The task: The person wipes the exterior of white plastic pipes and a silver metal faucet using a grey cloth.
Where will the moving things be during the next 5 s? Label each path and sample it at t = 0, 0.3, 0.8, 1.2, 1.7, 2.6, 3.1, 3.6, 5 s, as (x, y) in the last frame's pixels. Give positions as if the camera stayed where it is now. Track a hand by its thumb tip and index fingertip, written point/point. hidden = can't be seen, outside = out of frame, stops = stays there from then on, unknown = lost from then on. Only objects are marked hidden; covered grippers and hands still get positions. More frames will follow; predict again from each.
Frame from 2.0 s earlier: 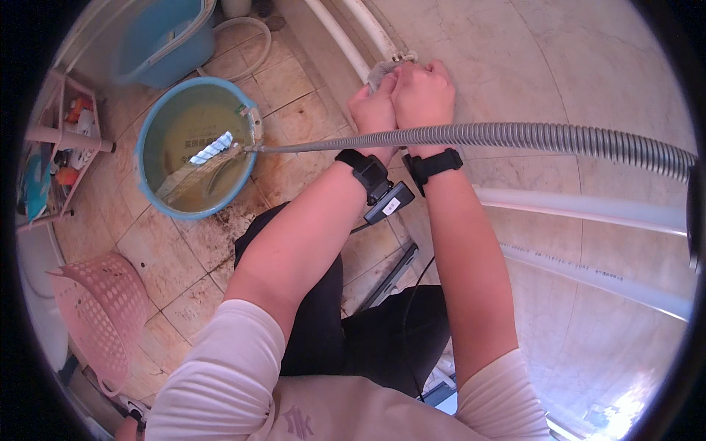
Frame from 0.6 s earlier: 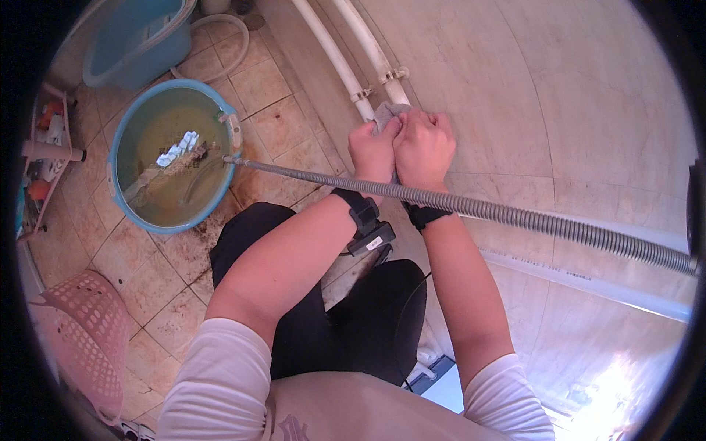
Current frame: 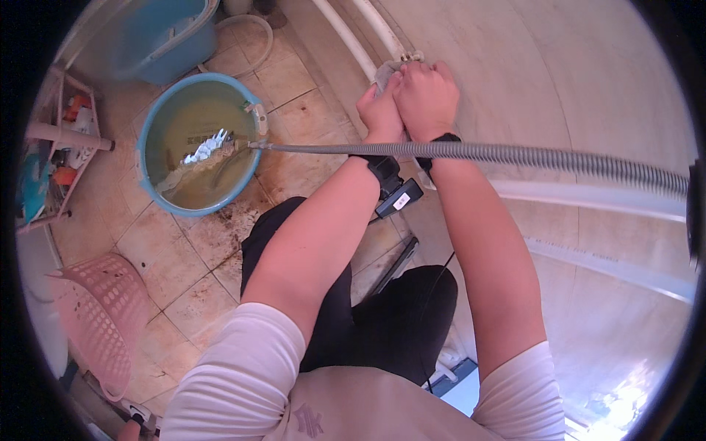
grey cloth: (387, 74) (393, 85) (382, 141) (393, 179) (404, 222) (426, 214) (434, 217) (430, 209) (432, 203)
left hand: (392, 76)/(394, 71) (398, 86)/(396, 90) (394, 143)/(378, 133) (417, 199)/(406, 166) (422, 205)/(406, 187) (439, 193)/(433, 176) (452, 194)/(443, 181) (443, 187)/(431, 178) (449, 184)/(436, 176)
right hand: (402, 74)/(408, 76) (404, 84)/(414, 83) (399, 147)/(399, 149) (414, 201)/(404, 197) (419, 224)/(421, 212) (438, 215)/(424, 207) (444, 215)/(430, 207) (439, 213)/(423, 212) (437, 205)/(424, 203)

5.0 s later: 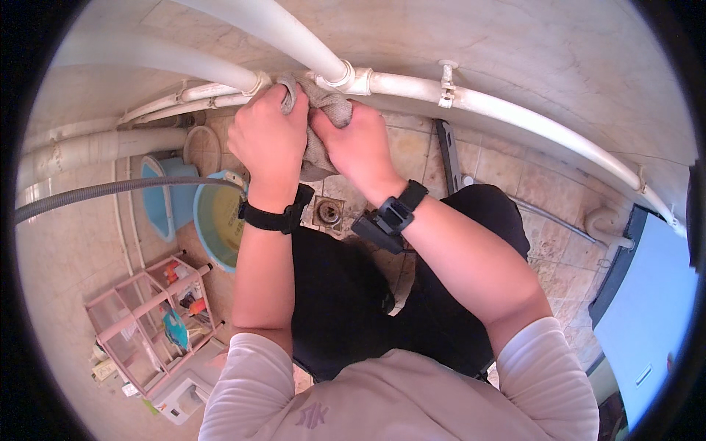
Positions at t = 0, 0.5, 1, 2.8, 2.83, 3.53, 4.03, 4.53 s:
grey cloth: (317, 110) (325, 116) (320, 114) (325, 107) (323, 106) (304, 121) (308, 142) (326, 153)
left hand: (298, 86)/(281, 98) (305, 90)/(289, 101) (303, 92)/(285, 98) (303, 81)/(285, 91) (302, 79)/(283, 90) (295, 82)/(275, 85) (299, 73)/(281, 85) (307, 93)/(289, 87)
right hand: (314, 111)/(326, 113) (320, 117)/(338, 121) (315, 109)/(330, 112) (321, 107)/(329, 111) (319, 105)/(328, 108) (296, 94)/(311, 107) (306, 89)/(320, 81) (327, 130)/(363, 135)

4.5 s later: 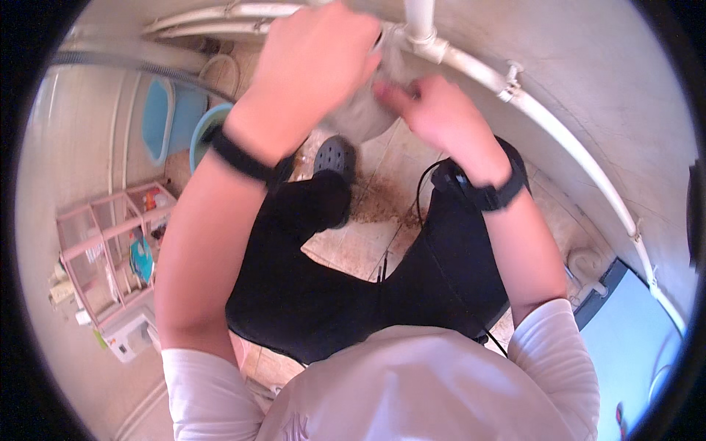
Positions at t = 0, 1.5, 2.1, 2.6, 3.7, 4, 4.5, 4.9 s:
grey cloth: (370, 99) (388, 89) (354, 86) (332, 75) outside outside outside outside
left hand: (377, 34)/(359, 23) (363, 119)/(367, 82) (326, 94)/(344, 59) (319, 55)/(331, 36) (327, 16)/outside outside outside unknown
right hand: (379, 78)/(406, 97) (384, 116)/(403, 64) (426, 79)/(424, 51) (371, 85)/(432, 31) unknown

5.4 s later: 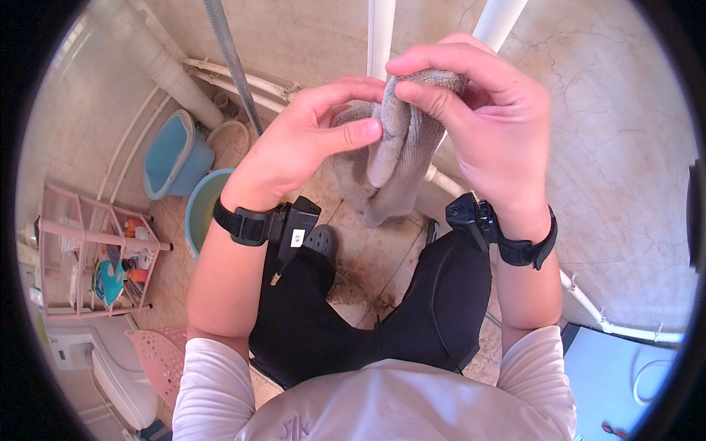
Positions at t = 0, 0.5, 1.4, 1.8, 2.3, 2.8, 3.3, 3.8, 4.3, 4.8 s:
grey cloth: (395, 146) (405, 129) (398, 84) (364, 96) (317, 97) (312, 120) (348, 198) (368, 176) (368, 178) (366, 186)
left hand: (379, 122)/(385, 88) (368, 56)/(359, 45) (310, 5)/outside (354, 17)/(319, 10) outside (200, 3)/outside (294, 124)/(274, 124) (337, 178)/(332, 170) (328, 164)/(309, 143) (318, 168)/(310, 159)
right hand: (404, 89)/(396, 61) (444, 103)/(454, 78) (481, 113)/(505, 62) (467, 108)/(467, 104) (318, 202)/(345, 137) (384, 207)/(366, 171) (386, 200)/(364, 183) (403, 162)/(381, 145) (399, 187)/(390, 162) (388, 181)/(390, 169)

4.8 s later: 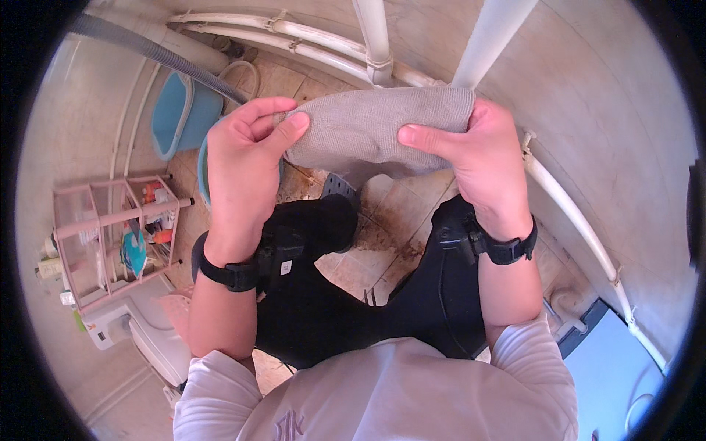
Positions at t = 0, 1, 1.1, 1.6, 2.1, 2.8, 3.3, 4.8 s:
grey cloth: (373, 132) (363, 134) (357, 132) (373, 88) (386, 162) (384, 144) (380, 138) (377, 111)
left hand: (305, 112)/(295, 101) (282, 82)/(288, 59) (270, 74)/(278, 54) (234, 109)/(207, 54) (344, 147)/(302, 129) (280, 126)/(255, 95) (224, 106)/(213, 72) (308, 157)/(331, 72)
right hand: (403, 127)/(407, 107) (424, 130)/(425, 113) (418, 141)/(415, 94) (347, 186)/(354, 122) (284, 196)/(309, 147) (324, 151)/(369, 87) (342, 133)/(358, 109) (476, 178)/(453, 38)

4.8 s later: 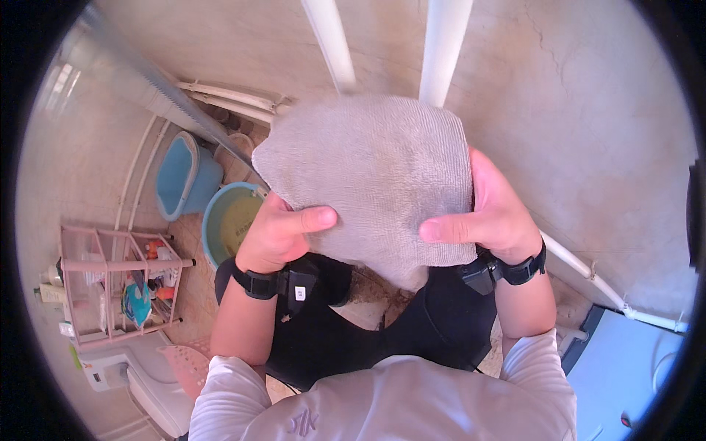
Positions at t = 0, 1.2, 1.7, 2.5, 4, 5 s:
grey cloth: (370, 182) (373, 212) (363, 199) (350, 190) (375, 175) (374, 159)
left hand: (328, 213)/(334, 155) (321, 184)/(329, 170) (306, 164)/(313, 142) (359, 178)/(357, 170) (376, 172)/(385, 159) (385, 154)/(389, 144)
right hand: (424, 209)/(408, 136) (408, 202)/(413, 184) (421, 173)/(409, 161) (354, 242)/(357, 184) (358, 222)/(375, 183) (361, 204)/(379, 167)

